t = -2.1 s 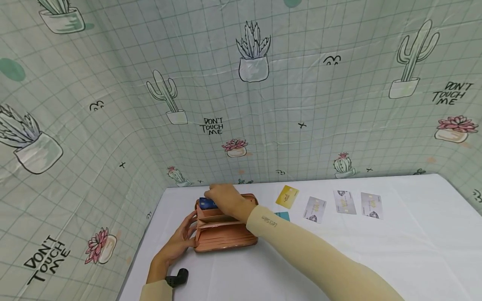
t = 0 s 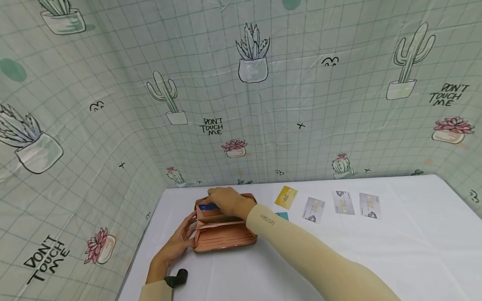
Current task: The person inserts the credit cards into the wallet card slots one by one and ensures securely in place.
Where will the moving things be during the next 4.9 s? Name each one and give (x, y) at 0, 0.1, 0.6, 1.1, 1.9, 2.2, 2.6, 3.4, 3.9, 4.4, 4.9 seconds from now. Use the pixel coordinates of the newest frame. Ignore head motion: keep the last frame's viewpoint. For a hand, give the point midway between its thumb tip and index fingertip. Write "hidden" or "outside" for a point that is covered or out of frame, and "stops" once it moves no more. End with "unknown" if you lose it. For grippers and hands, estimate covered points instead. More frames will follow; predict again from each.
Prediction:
teal card: (283, 216) (283, 216) (283, 216) (283, 216) (283, 216) (283, 216) (283, 227) (280, 224) (277, 223) (278, 224) (282, 230)
right hand: (210, 207) (210, 207) (212, 211) (227, 201) (284, 207) (289, 215) (286, 223) (278, 219) (278, 223) (279, 224) (282, 224)

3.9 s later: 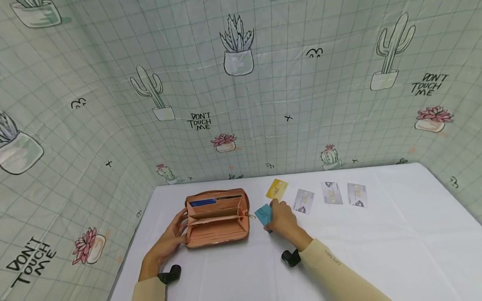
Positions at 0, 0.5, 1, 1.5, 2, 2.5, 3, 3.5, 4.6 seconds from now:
teal card: (264, 215) (265, 216) (269, 221) (268, 207) (244, 192) (225, 189) (220, 191) (225, 191) (224, 196)
right hand: (270, 216) (270, 217) (273, 217) (272, 201) (252, 187) (233, 185) (228, 187) (232, 188) (231, 192)

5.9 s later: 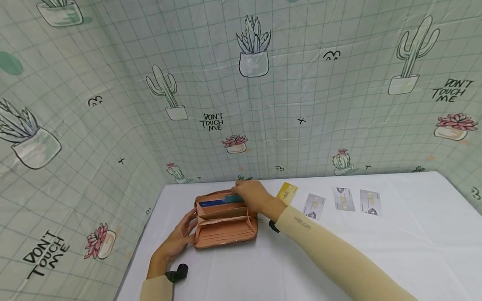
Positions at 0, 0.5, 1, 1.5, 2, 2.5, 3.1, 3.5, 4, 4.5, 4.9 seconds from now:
dark blue card: (212, 203) (212, 203) (212, 203) (212, 203) (212, 203) (212, 203) (212, 203) (212, 203) (212, 205) (209, 211) (208, 214)
right hand: (240, 195) (241, 200) (242, 202) (242, 203) (243, 204) (248, 202) (265, 220) (260, 228) (260, 227) (261, 220) (262, 211)

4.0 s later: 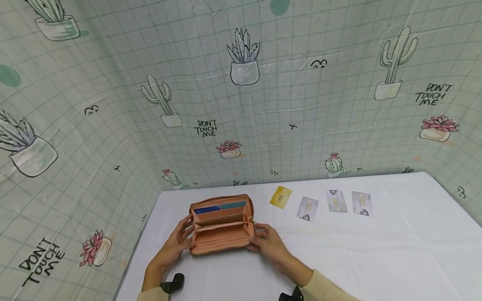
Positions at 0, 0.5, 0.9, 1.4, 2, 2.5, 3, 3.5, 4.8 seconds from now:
dark blue card: (207, 210) (205, 216) (204, 218) (206, 227) (211, 233) (209, 235) (209, 237) (215, 236) (222, 236)
teal card: (233, 206) (230, 205) (227, 204) (222, 206) (222, 210) (216, 211) (210, 213) (208, 214) (204, 223)
left hand: (199, 225) (194, 219) (197, 218) (202, 224) (209, 225) (208, 215) (202, 216) (202, 215) (195, 213)
right hand: (255, 230) (256, 223) (257, 215) (255, 209) (252, 219) (248, 213) (248, 215) (253, 222) (254, 209)

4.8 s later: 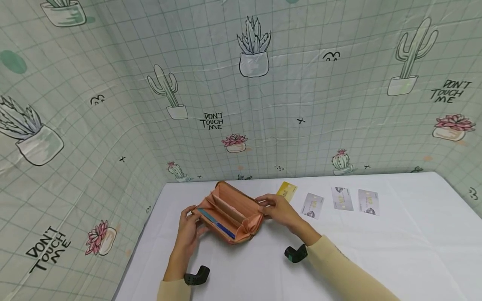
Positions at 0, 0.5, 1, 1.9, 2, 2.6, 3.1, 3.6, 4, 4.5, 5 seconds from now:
dark blue card: (226, 231) (235, 232) (236, 229) (238, 230) (238, 230) (241, 231) (241, 233) (244, 237) stops
teal card: (208, 217) (212, 224) (213, 223) (212, 230) (212, 230) (214, 233) (214, 235) (216, 238) stops
left hand: (199, 207) (202, 216) (201, 212) (202, 217) (203, 219) (206, 219) (206, 221) (205, 217) (205, 218) stops
right hand: (259, 204) (261, 199) (261, 197) (257, 193) (257, 193) (257, 193) (257, 194) (262, 194) (287, 195) (311, 194) (317, 198)

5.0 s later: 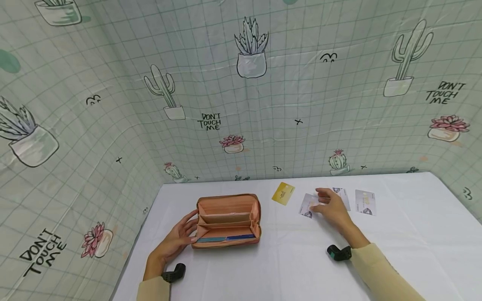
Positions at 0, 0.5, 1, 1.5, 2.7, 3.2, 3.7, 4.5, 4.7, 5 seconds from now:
silver VIP card: (309, 206) (309, 206) (309, 207) (308, 206) (292, 196) (263, 189) (236, 191) (221, 191) stops
right hand: (314, 198) (311, 204) (310, 205) (310, 204) (297, 188) (271, 179) (244, 181) (227, 184) stops

